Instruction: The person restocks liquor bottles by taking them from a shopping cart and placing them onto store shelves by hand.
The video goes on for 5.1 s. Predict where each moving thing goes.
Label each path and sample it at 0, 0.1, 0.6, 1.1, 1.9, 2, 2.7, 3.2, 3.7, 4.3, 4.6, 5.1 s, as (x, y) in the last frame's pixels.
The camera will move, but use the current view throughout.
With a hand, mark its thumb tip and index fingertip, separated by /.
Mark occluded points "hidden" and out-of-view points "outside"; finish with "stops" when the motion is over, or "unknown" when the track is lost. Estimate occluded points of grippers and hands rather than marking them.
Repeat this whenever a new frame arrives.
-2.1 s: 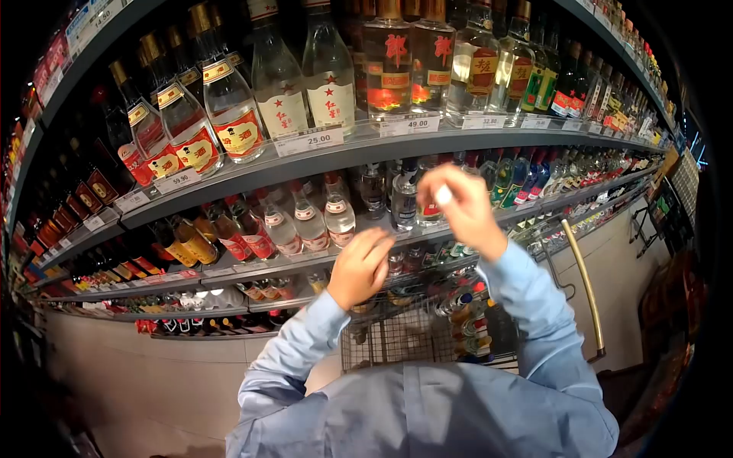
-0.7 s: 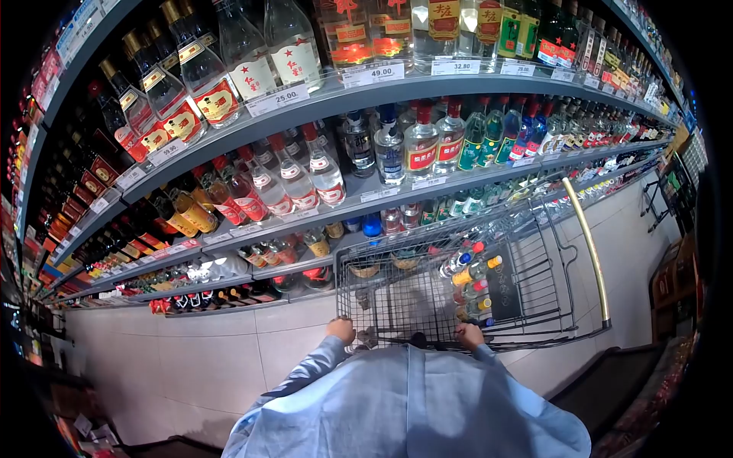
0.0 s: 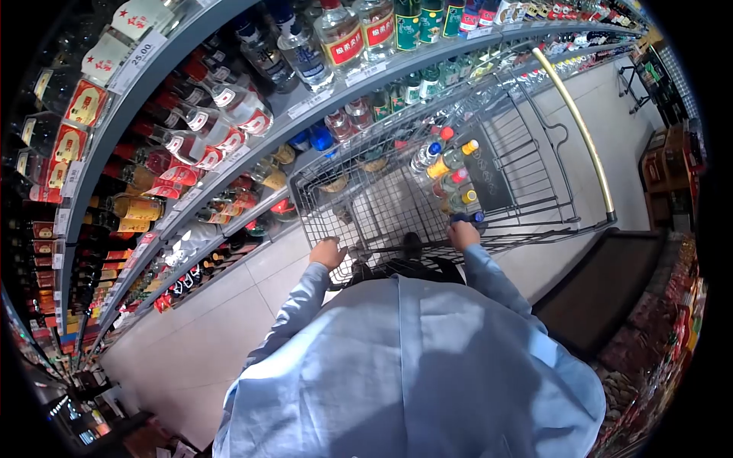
clear liquor bottle with blue cap and blue label: (425, 157) (425, 157) (422, 158) (419, 163) (418, 179) (418, 184) (388, 198) (368, 205) (345, 203) (350, 201) stops
left hand: (347, 248)/(338, 244) (352, 246)/(344, 239) (384, 227)/(381, 220) (376, 236)/(372, 230) (383, 226)/(374, 217) (385, 220)/(371, 209) (352, 245)/(378, 228) (330, 276)/(338, 225) (295, 275)/(338, 245) (307, 266)/(344, 236) (315, 264)/(339, 229) (279, 227)/(341, 220)
right hand: (448, 227)/(452, 232) (448, 225)/(453, 231) (430, 151)/(432, 130) (417, 152)/(425, 144) (415, 169)/(419, 163) (414, 171)/(418, 168) (370, 116)/(367, 118) (325, 131)/(322, 133) (279, 144)/(276, 128) (302, 133)/(304, 126) (317, 130)/(318, 120) (347, 124)/(347, 124)

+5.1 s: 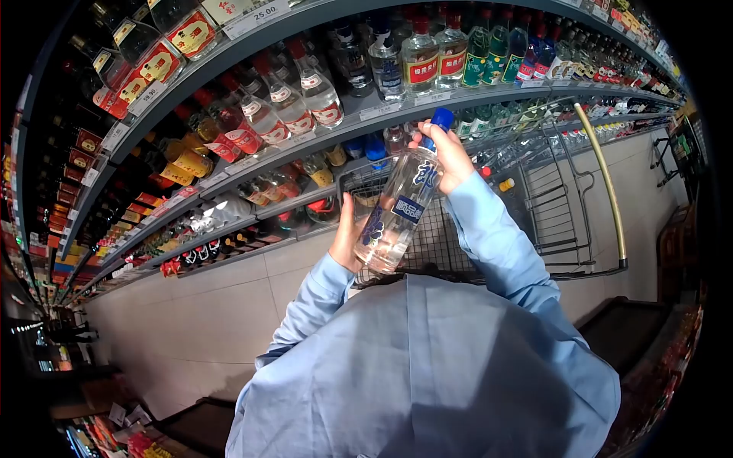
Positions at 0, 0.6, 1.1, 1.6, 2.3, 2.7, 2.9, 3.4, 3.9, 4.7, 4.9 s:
clear liquor bottle with blue cap and blue label: (404, 202) (411, 207) (401, 144) (364, 79) (357, 76) stops
left hand: (343, 197)/(396, 208) (360, 200)/(411, 218) (365, 179)/(378, 174) (345, 105)/(352, 101) (337, 90)/(347, 88) (342, 82)/(353, 87) (340, 83)/(351, 93) (336, 89)/(351, 97) (348, 221)/(352, 222) (415, 228)/(421, 225) (417, 227)/(422, 226)
right hand: (424, 125)/(423, 126) (431, 134)/(430, 137) (379, 101)/(390, 87) (319, 68)/(326, 51) (323, 59)/(334, 46) (331, 49)/(342, 31) (334, 47)/(348, 27) (337, 46)/(355, 21) (455, 215)/(454, 211) (505, 237)/(510, 227) (497, 253)/(502, 239)

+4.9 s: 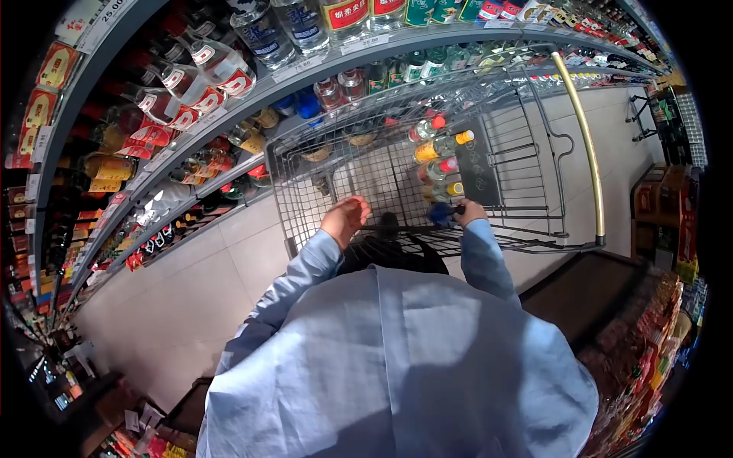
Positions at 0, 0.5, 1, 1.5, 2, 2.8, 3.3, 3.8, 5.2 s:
blue glass liquor bottle: (444, 213) (442, 211) (410, 212) (388, 195) (395, 196) (375, 198) (355, 203) (330, 218) (323, 204)
left hand: (354, 201)/(360, 198) (348, 205)/(353, 202) (345, 209)/(348, 204) (328, 218)/(331, 213) (317, 219)/(323, 213) (298, 241)/(318, 207) (249, 215)/(298, 213) (233, 255)/(286, 224) (288, 268)/(225, 230)
right hand: (455, 217)/(460, 201) (446, 217)/(451, 208) (415, 217)/(417, 205) (386, 198)/(390, 185) (379, 179)/(389, 180) (432, 132)/(426, 152) (406, 141)/(399, 168) (345, 147)/(345, 175) (368, 126)/(364, 149)

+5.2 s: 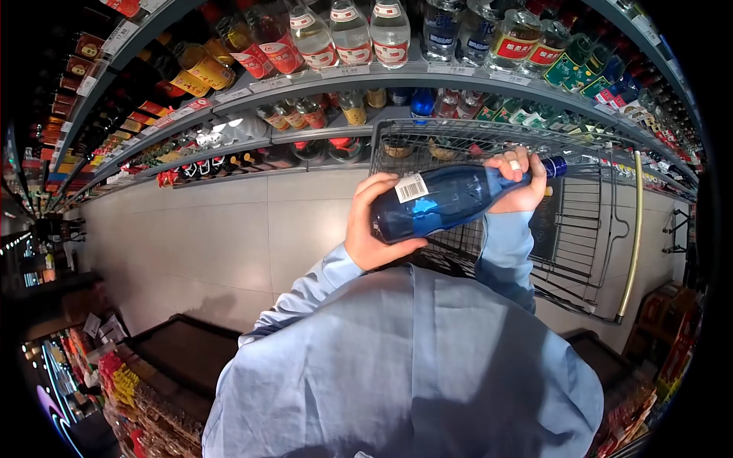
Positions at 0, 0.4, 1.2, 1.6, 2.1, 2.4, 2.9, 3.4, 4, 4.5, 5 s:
blue glass liquor bottle: (447, 198) (454, 209) (474, 228) (471, 223) (463, 191) (434, 143) (417, 112) (407, 110) (397, 108) stops
left hand: (423, 242)/(387, 180) (430, 252)/(396, 177) (455, 264)/(454, 201) (436, 233)/(451, 205) (412, 171)/(431, 182) (387, 114)/(401, 119) (377, 88)/(389, 95) (376, 89)/(382, 99) (387, 95)/(393, 99) (393, 100)/(394, 103) (392, 103)/(386, 99)
right hand: (536, 155)/(528, 171) (523, 164)/(517, 180) (533, 177)/(526, 195) (526, 178)/(519, 190) (505, 160)/(502, 168) (451, 149)/(449, 138) (412, 111)/(411, 102) (396, 108)/(395, 98) (392, 102)/(396, 97) (399, 87)/(405, 86) (425, 121)/(426, 118)

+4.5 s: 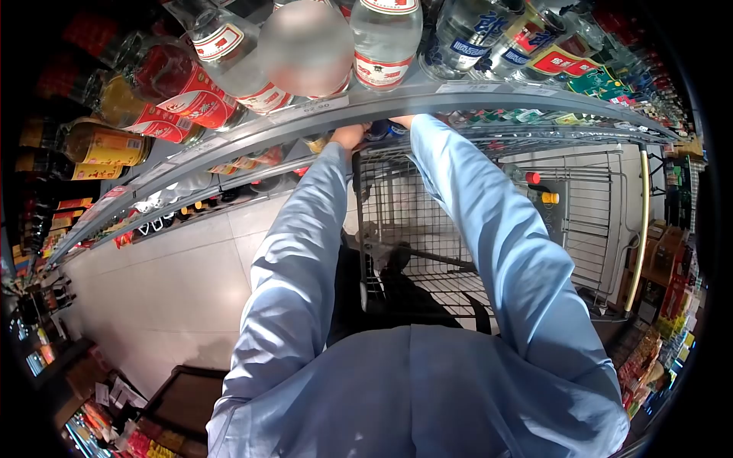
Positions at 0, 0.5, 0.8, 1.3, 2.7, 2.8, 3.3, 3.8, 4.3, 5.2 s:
bottle with pale yellow label and yellow cap: (532, 247) (532, 247) (532, 247) (513, 246) (499, 303) (492, 299) (445, 273) (404, 192) (356, 150) (337, 136)
left hand: (370, 120)/(370, 121) (370, 126)/(358, 118) (382, 223)/(380, 212) (422, 289)/(418, 282) (432, 296)/(450, 283) (435, 306)/(447, 296) (364, 242)/(393, 243) (368, 231)/(354, 204) (371, 229)/(353, 215) (358, 177)/(345, 146)
right hand: (378, 103)/(386, 100) (433, 164)/(433, 158) (532, 238)/(536, 229) (526, 245)/(533, 240) (597, 258)/(584, 273) (586, 243)/(574, 252) (538, 264)/(527, 271) (475, 181)/(475, 185) (361, 140)/(363, 142) (335, 115)/(340, 103)

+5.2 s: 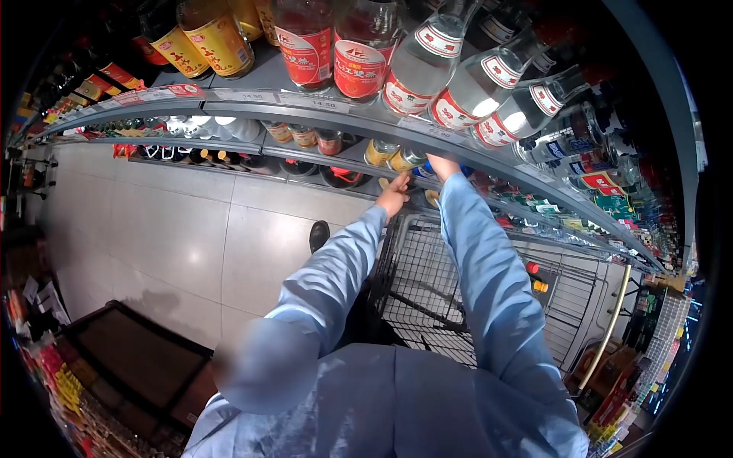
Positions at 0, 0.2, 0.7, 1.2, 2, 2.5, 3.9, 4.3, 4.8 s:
clear bottle with red label and pinkish-red cap: (513, 298) (513, 298) (513, 298) (507, 297) (497, 302) (498, 338) (348, 167) (349, 151) (344, 145)
left hand: (407, 201)/(405, 170) (405, 208)/(407, 184) (390, 245)/(391, 226) (455, 300)/(463, 297) (448, 311)/(453, 306) (454, 304)/(461, 302) (335, 168)/(349, 171) (339, 154)/(349, 154) (342, 151)/(352, 149)
right hand: (421, 141)/(426, 134) (425, 140)/(431, 132) (454, 263)/(453, 256) (513, 301)/(524, 307) (500, 293)/(503, 294) (562, 309)/(550, 316) (334, 164)/(341, 165) (342, 158)/(346, 149) (344, 138)/(352, 131)

